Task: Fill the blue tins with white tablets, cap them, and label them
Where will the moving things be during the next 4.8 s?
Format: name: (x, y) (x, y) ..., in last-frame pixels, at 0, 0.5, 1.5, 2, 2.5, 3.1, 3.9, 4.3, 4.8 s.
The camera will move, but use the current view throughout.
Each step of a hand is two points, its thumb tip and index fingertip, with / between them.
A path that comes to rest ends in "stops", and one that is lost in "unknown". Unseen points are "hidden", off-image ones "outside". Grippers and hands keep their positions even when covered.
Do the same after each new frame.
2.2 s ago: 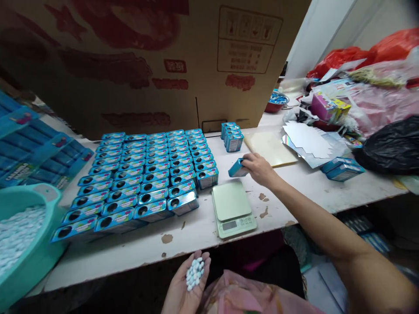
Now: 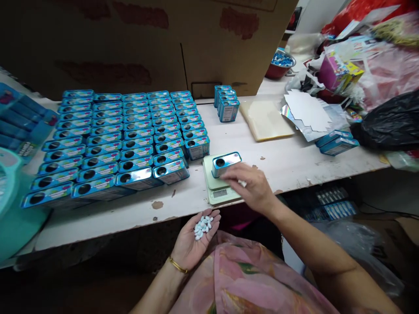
blue tin: (226, 163) (226, 163) (195, 159) stops
blue tin: (229, 111) (229, 111) (229, 111) (229, 111) (229, 122) (240, 137) (239, 166) (242, 163) (242, 163)
blue tin: (227, 101) (227, 101) (227, 101) (227, 101) (227, 117) (238, 132) stops
blue tin: (225, 95) (225, 95) (225, 95) (225, 95) (223, 111) (236, 123) stops
blue tin: (222, 90) (222, 90) (222, 90) (222, 90) (221, 103) (232, 116) stops
handful of white tablets: (204, 227) (192, 222) hidden hidden hidden hidden hidden (204, 206) (223, 244)
left hand: (204, 215)/(210, 211) (197, 210)/(200, 208) (205, 183)/(208, 180) unknown
right hand: (226, 184)/(217, 183) (243, 175)/(244, 154) (203, 156)/(196, 146) (210, 90)/(217, 79) (221, 102)/(220, 95) (250, 115)/(248, 112) (245, 163)/(241, 164) (224, 221)/(218, 212) (231, 246)/(228, 245)

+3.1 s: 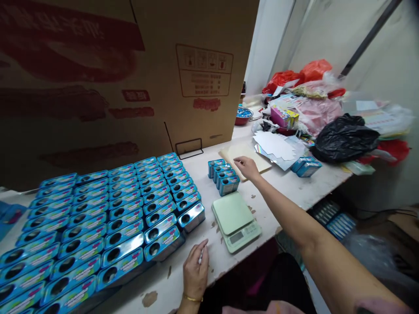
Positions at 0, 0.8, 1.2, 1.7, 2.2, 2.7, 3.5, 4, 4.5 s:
blue tin: (229, 184) (236, 216) (238, 210) (238, 210) (238, 210) (238, 210) (238, 210) (237, 211) (221, 214)
handful of white tablets: hidden hidden (211, 281) outside outside outside outside (240, 312) outside
left hand: (207, 251)/(209, 242) (207, 250)/(209, 240) (212, 265)/(215, 264) (244, 305)/(249, 296) (245, 294)/(250, 289) (243, 292)/(247, 297) (242, 290)/(245, 295) (237, 291)/(241, 295) (223, 294)/(225, 297)
right hand: (233, 164)/(230, 162) (241, 214)/(237, 215) (238, 298)/(229, 286) outside outside outside outside (251, 233)/(244, 217) (230, 216)/(229, 213)

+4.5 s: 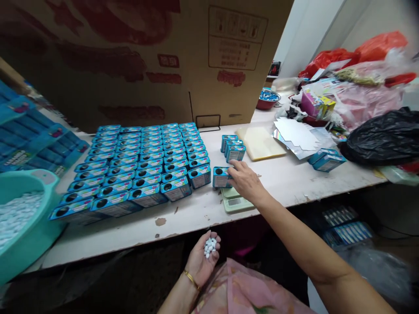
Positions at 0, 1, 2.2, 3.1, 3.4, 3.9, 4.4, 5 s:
blue tin: (223, 177) (200, 182) stops
blue tin: (236, 153) (233, 155) (239, 180) stops
handful of white tablets: (210, 247) (201, 247) (224, 252) (221, 239) (218, 242) (226, 250) stops
left hand: (212, 233)/(213, 236) (204, 235)/(205, 235) (228, 237)/(230, 237) (221, 226)/(228, 221) (219, 230)/(225, 223) (228, 237)/(233, 234) stops
right hand: (230, 176)/(229, 174) (239, 154)/(238, 149) (233, 254)/(228, 250) (237, 174)/(232, 173) (236, 195)/(229, 192) (235, 252)/(229, 247) (245, 214)/(240, 215) (237, 237)/(229, 234)

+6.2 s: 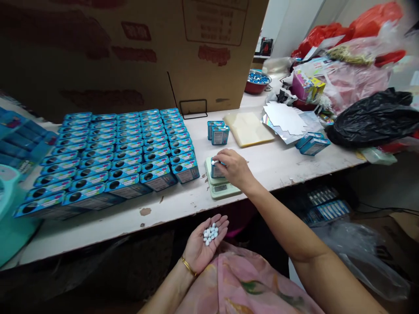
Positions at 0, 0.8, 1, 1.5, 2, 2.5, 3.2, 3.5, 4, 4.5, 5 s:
blue tin: (219, 168) (219, 168) (219, 168) (220, 166) (161, 187) (165, 186) stops
blue tin: (220, 134) (220, 134) (220, 134) (220, 134) (220, 134) (219, 135) (226, 166) stops
handful of white tablets: (210, 234) (212, 235) (213, 234) (204, 233) (187, 221) (167, 211) (189, 227) (191, 229) (201, 218) (215, 228) (213, 217)
left hand: (212, 220)/(218, 215) (215, 221)/(221, 216) (213, 220)/(219, 217) (207, 220)/(213, 216) (187, 210)/(190, 205) (166, 202)/(170, 193) (190, 217)/(194, 208) (193, 218)/(197, 210) (202, 203)/(212, 195) (219, 211)/(224, 209) (214, 205)/(220, 203)
right hand: (218, 163)/(212, 162) (219, 235)/(216, 235) (223, 223)/(218, 223) (223, 166)/(220, 156) (171, 187)/(165, 182) (223, 134)/(225, 124) (236, 163)/(233, 155) (230, 162)/(225, 163) (210, 217)/(203, 206) (218, 229)/(215, 228) (226, 166)/(218, 163)

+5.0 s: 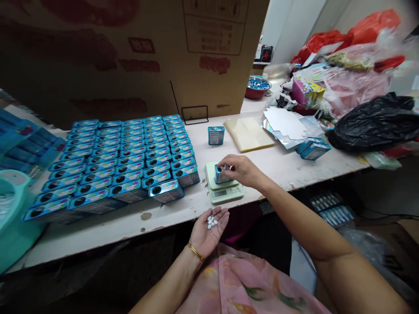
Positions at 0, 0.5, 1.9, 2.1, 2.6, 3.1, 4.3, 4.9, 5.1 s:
handful of white tablets: (211, 222) (209, 225) (216, 242) (215, 240) (211, 236) (208, 236) hidden hidden hidden
left hand: (213, 210)/(219, 208) (211, 214)/(216, 212) (217, 225)/(228, 225) (218, 224)/(227, 224) (214, 221)/(223, 220) (211, 222)/(219, 220) (209, 220)/(222, 220) (208, 220)/(219, 221) (200, 219)/(205, 217)
right hand: (225, 172)/(217, 169) (223, 168)/(214, 168) (223, 244)/(220, 242) (226, 242)/(222, 240) (227, 180)/(220, 178) (221, 165)/(216, 164) (227, 174)/(222, 176) (229, 164)/(223, 164) (245, 174)/(240, 171)

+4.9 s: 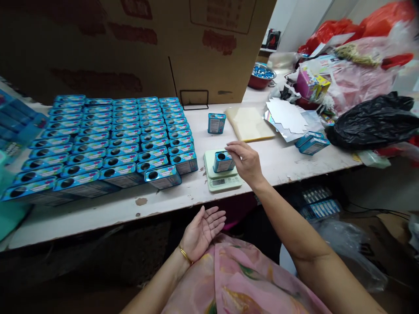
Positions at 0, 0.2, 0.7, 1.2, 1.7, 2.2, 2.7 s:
blue tin: (224, 161) (226, 160) (226, 160) (183, 172) (187, 171) stops
blue tin: (217, 123) (217, 123) (217, 123) (217, 123) (213, 125) (221, 159) (224, 158)
left hand: (206, 208)/(217, 208) (198, 206)/(203, 204) (166, 201)/(165, 196) (188, 197)/(190, 190) (191, 189)/(192, 180) (193, 190)/(194, 183) (194, 190)/(195, 187)
right hand: (232, 152)/(225, 151) (247, 163)/(242, 160) (233, 165)/(232, 148) (187, 172)/(179, 165) (218, 123)/(213, 114) (229, 157)/(221, 147) (253, 162)/(250, 162)

